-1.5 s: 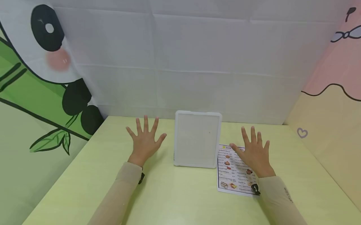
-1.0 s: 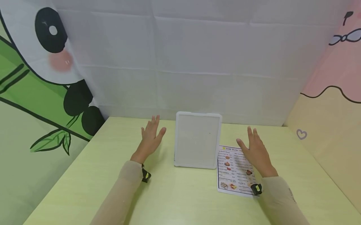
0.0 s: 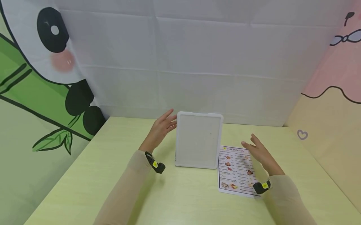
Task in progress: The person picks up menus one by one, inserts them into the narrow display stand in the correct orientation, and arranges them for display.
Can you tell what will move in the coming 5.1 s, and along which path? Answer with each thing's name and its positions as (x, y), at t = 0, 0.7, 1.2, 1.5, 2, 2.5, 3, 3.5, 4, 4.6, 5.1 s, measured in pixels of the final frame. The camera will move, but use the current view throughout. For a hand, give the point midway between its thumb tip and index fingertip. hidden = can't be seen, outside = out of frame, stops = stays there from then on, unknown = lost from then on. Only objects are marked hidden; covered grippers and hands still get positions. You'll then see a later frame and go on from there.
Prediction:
Dim Sum Inn paper menu: (237, 171) (237, 171) (238, 171) (240, 172) (243, 171) (246, 172) (248, 173) (247, 169) (248, 168) stops
left hand: (168, 113) (172, 115) (173, 116) stops
right hand: (242, 137) (233, 156) (233, 160) (233, 160) (236, 159) (238, 159) (238, 159) (240, 156) (240, 155) stops

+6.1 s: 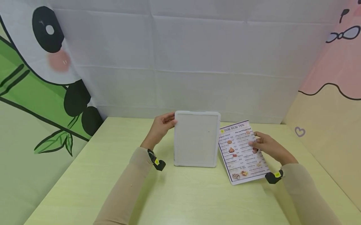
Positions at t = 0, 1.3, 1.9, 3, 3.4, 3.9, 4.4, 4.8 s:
Dim Sum Inn paper menu: (243, 152) (243, 139) (239, 133) (230, 121) (227, 117) (220, 110) (211, 103) (207, 99)
right hand: (242, 139) (247, 129) (243, 123) (233, 114) (231, 111) (224, 105) (216, 98) (212, 95)

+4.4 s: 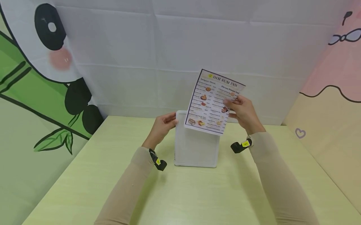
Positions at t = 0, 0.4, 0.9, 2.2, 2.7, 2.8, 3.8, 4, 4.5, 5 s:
Dim Sum Inn paper menu: (213, 103) (208, 99) (205, 93) (199, 79) (197, 76) (197, 76) (198, 79) stops
right hand: (218, 98) (214, 95) (211, 90) (207, 78) (206, 75) (206, 75) (205, 78) stops

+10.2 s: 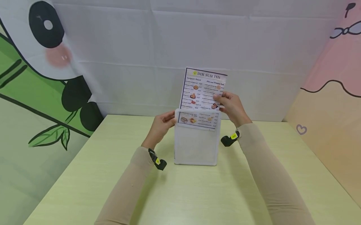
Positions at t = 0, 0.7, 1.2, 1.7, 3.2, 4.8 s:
Dim Sum Inn paper menu: (202, 99) (201, 102) (201, 104) (201, 104) (200, 107) (200, 108)

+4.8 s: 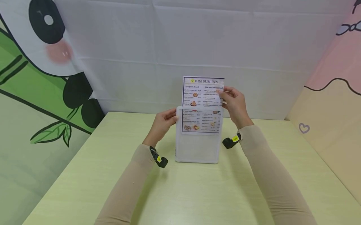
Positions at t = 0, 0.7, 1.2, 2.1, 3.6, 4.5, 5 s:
Dim Sum Inn paper menu: (202, 106) (202, 108) (202, 109) (202, 109) (201, 114) (201, 117) (200, 118)

